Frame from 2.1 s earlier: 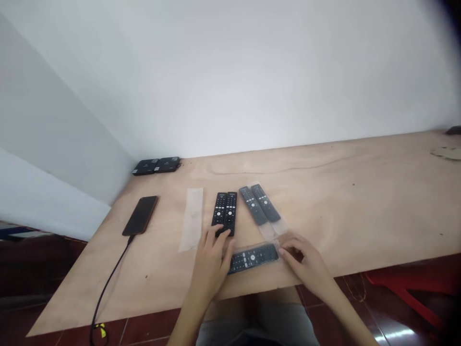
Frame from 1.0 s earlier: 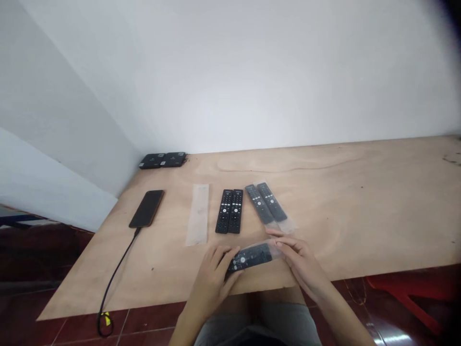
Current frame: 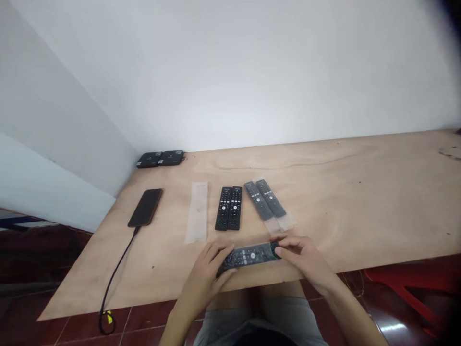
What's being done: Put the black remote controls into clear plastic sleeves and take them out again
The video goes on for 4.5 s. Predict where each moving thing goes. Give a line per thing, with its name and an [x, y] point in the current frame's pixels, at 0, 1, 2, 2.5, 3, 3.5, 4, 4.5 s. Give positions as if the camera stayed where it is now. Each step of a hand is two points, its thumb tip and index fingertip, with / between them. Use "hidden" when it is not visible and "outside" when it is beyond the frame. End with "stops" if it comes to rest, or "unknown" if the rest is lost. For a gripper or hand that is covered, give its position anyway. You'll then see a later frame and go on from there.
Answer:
black remote control: [250, 256] [262, 230] [247, 207] stops
clear plastic sleeve: [246, 257] [245, 259] [244, 258] [246, 264] [250, 264] [253, 266] [242, 247] [193, 212]
left hand: [233, 267]/[236, 247] [226, 259]/[229, 256] [230, 255]/[232, 253] [229, 257]/[232, 248] [217, 251]/[219, 247] [223, 249]/[224, 248] [233, 246]/[231, 241] [191, 204]/[189, 201]
right hand: [275, 248]/[275, 250] [274, 242]/[272, 237] [254, 234]/[247, 222] [256, 249]/[248, 243] [272, 254]/[266, 243] [259, 261]/[255, 262] [247, 240]/[242, 241] [255, 247]/[248, 248]

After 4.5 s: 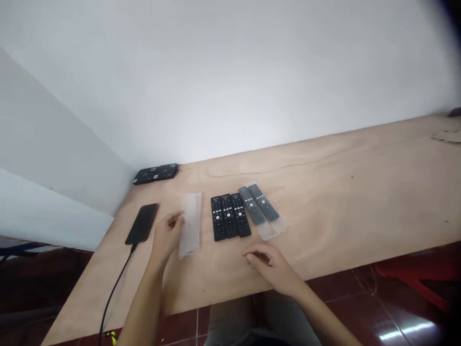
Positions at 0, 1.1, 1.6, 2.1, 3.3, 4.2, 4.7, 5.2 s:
black remote control: [251, 206] [251, 206] [251, 206] [251, 206] [284, 252] [228, 264] stops
clear plastic sleeve: [255, 212] [255, 212] [255, 212] [255, 212] [286, 254] [237, 258] stops
left hand: [186, 216]/[185, 213] [209, 210]/[205, 196] [206, 225]/[207, 212] [230, 238]/[235, 232] [235, 253]/[242, 246] [228, 270]/[228, 252] stops
right hand: [248, 255]/[243, 256] [247, 258]/[240, 259] [248, 257]/[241, 259] [254, 248]/[245, 237] [303, 270]/[295, 258] [271, 248]/[267, 246] [265, 244]/[266, 247] [269, 243]/[264, 252]

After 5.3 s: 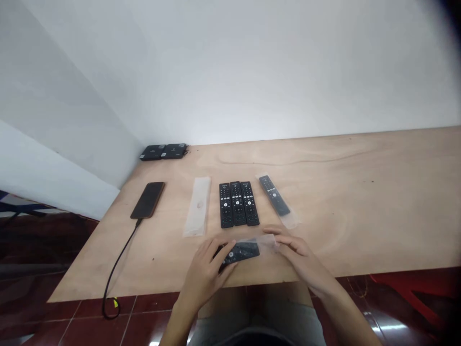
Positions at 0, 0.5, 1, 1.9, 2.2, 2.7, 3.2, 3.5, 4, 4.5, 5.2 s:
black remote control: [233, 254] [233, 255] [234, 257] [290, 247] [311, 242] [283, 231] [270, 214] [264, 208] [261, 203] stops
clear plastic sleeve: [244, 249] [244, 252] [243, 254] [248, 254] [248, 252] [243, 259] [245, 263] [247, 260] [246, 257] [247, 256] [241, 252]
left hand: [233, 260]/[236, 242] [233, 262]/[238, 244] [233, 263]/[238, 245] [239, 268]/[240, 248] [228, 258]/[235, 249] [225, 263]/[227, 253] [225, 263]/[225, 264] [225, 262]/[230, 258] [225, 262]/[232, 254] [218, 255]/[222, 250] [214, 254]/[219, 244]
right hand: [275, 241]/[266, 243] [262, 246]/[264, 260] [258, 250]/[263, 262] [313, 242]/[313, 245] [338, 240]/[335, 235] [300, 241]/[298, 243] [280, 234]/[276, 235] [274, 237]/[266, 231] [265, 246]/[258, 245] [273, 257]/[273, 260] [256, 252]/[255, 255]

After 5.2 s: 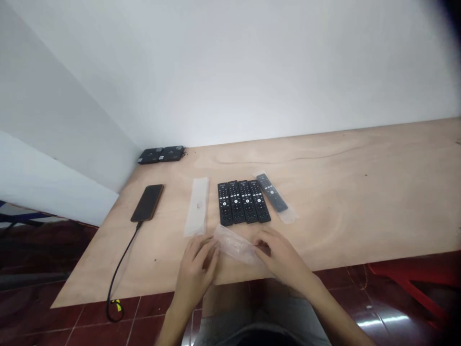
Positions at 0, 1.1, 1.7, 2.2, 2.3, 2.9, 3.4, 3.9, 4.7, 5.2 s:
black remote control: [272, 192] [272, 192] [272, 192] [272, 192] [272, 192] [272, 192] [272, 192] [272, 192] [272, 194] [305, 236]
clear plastic sleeve: [241, 249] [194, 206] [196, 207] [194, 209] [196, 209] [197, 210] [195, 205] stops
clear plastic sleeve: [276, 197] [276, 197] [276, 197] [276, 197] [276, 197] [276, 197] [276, 197] [276, 197] [274, 196] [305, 236]
left hand: [215, 252]/[220, 243] [189, 199]/[187, 195] [206, 191]/[197, 179] [205, 187]/[196, 175] [208, 188]/[200, 177] [213, 188]/[203, 177] [231, 215]/[231, 199] [228, 224]/[236, 215] [228, 225]/[234, 215] [223, 224]/[224, 210]
right hand: [256, 248]/[256, 251] [274, 227]/[268, 221] [273, 227]/[267, 222] [273, 226]/[266, 223] [273, 226]/[266, 223] [273, 226]/[266, 224] [272, 226]/[265, 214] [260, 234]/[252, 220] [273, 221]/[270, 207] [321, 250]/[313, 239]

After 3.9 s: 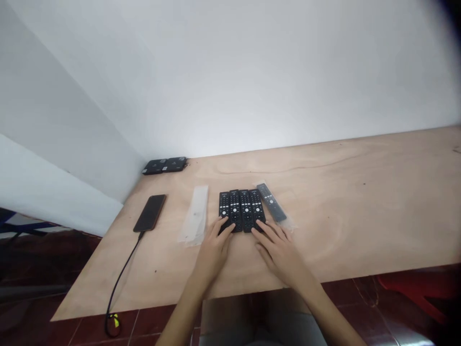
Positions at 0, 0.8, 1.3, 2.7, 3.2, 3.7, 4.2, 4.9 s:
black remote control: [271, 203] [272, 203] [305, 247] [235, 258] [239, 260] [254, 257] [323, 236] [277, 209]
clear plastic sleeve: [274, 207] [273, 206] [305, 246] [243, 255] [244, 258] [249, 258] [248, 257] [250, 261]
left hand: [228, 234]/[236, 225] [228, 235]/[234, 225] [223, 234]/[224, 220] [234, 266]/[236, 249] [233, 265]/[239, 248] [237, 269]/[241, 250] stops
right hand: [260, 244]/[252, 230] [273, 231]/[269, 217] [321, 261]/[313, 250] [273, 251]/[273, 254] [266, 252]/[261, 254] [277, 251]/[278, 254] [348, 240]/[346, 236] [283, 224]/[281, 211]

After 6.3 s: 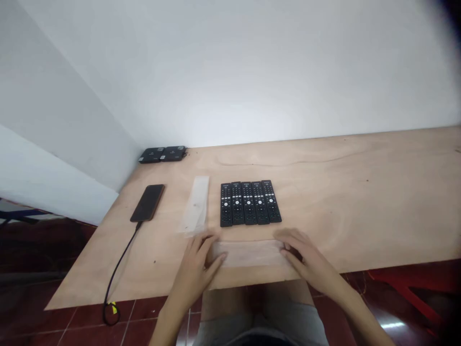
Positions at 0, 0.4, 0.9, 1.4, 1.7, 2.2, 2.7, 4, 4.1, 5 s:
black remote control: [226, 205] [226, 205] [226, 205] [226, 205] [226, 205] [226, 205] [226, 205] [227, 222] [229, 228] [252, 249]
clear plastic sleeve: [249, 253] [242, 258] [243, 245] [190, 202] [195, 205] stops
left hand: [221, 253]/[221, 238] [221, 253]/[220, 252] [238, 246]/[235, 237] [185, 198]/[181, 193] [189, 198]/[190, 194] [201, 204]/[191, 191] [202, 209]/[195, 195] [226, 251]/[238, 240] [231, 258]/[244, 247] [228, 261]/[228, 257]
right hand: [285, 249]/[274, 238] [263, 255]/[258, 253] [250, 245]/[252, 250] [254, 242]/[249, 238] [253, 245]/[246, 241] [252, 245]/[246, 242] [252, 246]/[246, 244] [251, 251]/[244, 248] [248, 259]/[243, 247] [281, 252]/[276, 250]

